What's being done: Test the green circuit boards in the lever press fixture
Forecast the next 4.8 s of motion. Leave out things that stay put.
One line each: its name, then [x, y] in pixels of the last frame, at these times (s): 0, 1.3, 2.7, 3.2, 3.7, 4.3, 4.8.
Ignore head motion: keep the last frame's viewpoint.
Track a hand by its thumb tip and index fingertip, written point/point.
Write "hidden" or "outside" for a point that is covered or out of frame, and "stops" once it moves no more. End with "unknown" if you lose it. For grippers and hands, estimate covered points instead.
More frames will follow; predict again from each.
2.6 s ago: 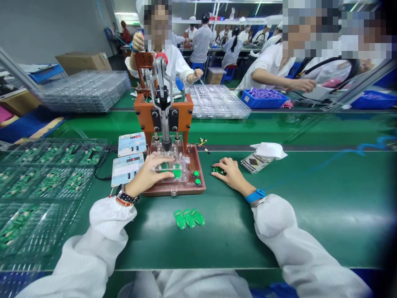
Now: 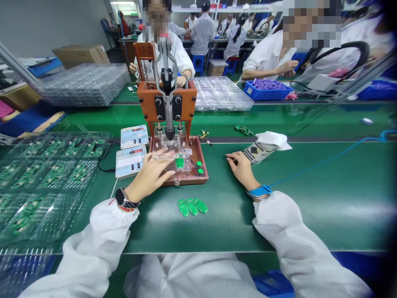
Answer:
red-handled press lever: [164, 40] [161, 115] hidden hidden [165, 120] stops
left hand: [174, 170]/[177, 158] [147, 168]/[146, 142] unknown
right hand: [229, 158]/[225, 156] [173, 152]/[154, 131] outside unknown

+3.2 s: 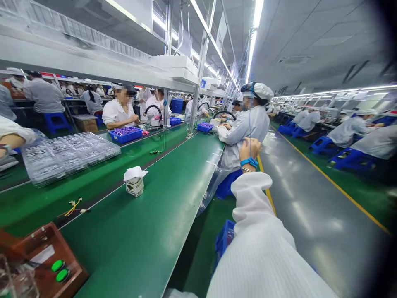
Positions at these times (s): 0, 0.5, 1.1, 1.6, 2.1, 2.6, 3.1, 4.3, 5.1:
right hand: [241, 137]/[244, 137] [155, 221]/[146, 221] outside outside outside unknown

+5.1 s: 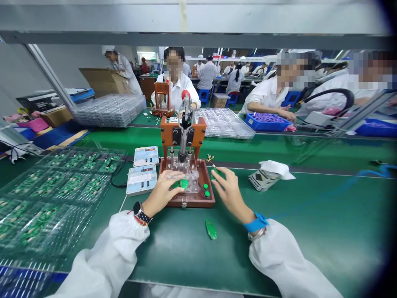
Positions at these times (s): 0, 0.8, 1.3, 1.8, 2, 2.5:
left hand: [184, 188]/[187, 179] [179, 186]/[183, 176] [174, 187]/[178, 175] [173, 186]/[176, 166] [174, 186]/[176, 167] [156, 173]/[156, 161]
right hand: [214, 182]/[210, 174] [201, 187]/[198, 177] [187, 188]/[186, 178] [191, 182]/[190, 168] [206, 155]/[204, 146] [194, 71]/[171, 79]

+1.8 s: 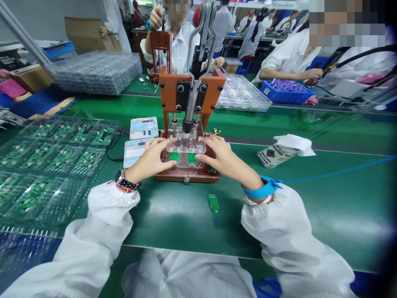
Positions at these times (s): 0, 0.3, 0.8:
red-handled press lever: [200, 15] [200, 15] outside
left hand: [174, 161]/[178, 139] [175, 161]/[177, 140] [155, 146]/[155, 133]
right hand: [195, 156]/[194, 141] [218, 124]/[215, 112] unknown

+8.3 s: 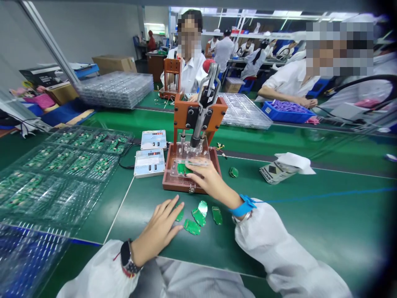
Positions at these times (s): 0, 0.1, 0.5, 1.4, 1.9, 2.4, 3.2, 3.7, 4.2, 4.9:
red-handled press lever: [208, 65] [208, 65] [208, 65] [208, 65] [208, 65] [208, 65] [208, 65] [208, 65] [220, 51] [205, 140]
green circuit board: [182, 168] [181, 169] [185, 172] [241, 176] stops
green circuit board: [179, 214] [178, 214] [182, 213] [168, 187] [181, 167] stops
green circuit board: [192, 227] [192, 227] [192, 227] [192, 227] [191, 223] [197, 212] [198, 170] [197, 169] [197, 169] hidden
left hand: [181, 225]/[187, 206] [180, 221]/[186, 205] [184, 221]/[186, 205] [170, 193]/[171, 180] [184, 169]/[187, 158] [184, 171]/[187, 160] [182, 172]/[186, 156] [182, 173]/[184, 153] [159, 157]/[158, 148] [157, 169]/[160, 142]
right hand: [187, 173]/[183, 166] [182, 174]/[178, 167] [187, 180]/[182, 172] [234, 176]/[233, 168] [196, 238]/[185, 230] [190, 218]/[187, 209] [195, 175]/[194, 167] [208, 157]/[205, 157] outside/[200, 39] [197, 146]/[194, 140]

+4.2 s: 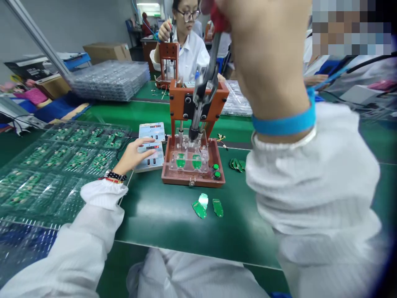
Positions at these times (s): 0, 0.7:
red-handled press lever: [220, 18] [203, 131]
left hand: [157, 151]/[155, 142] [156, 163]/[158, 135]
right hand: outside/[194, 5] [194, 139]/[189, 132]

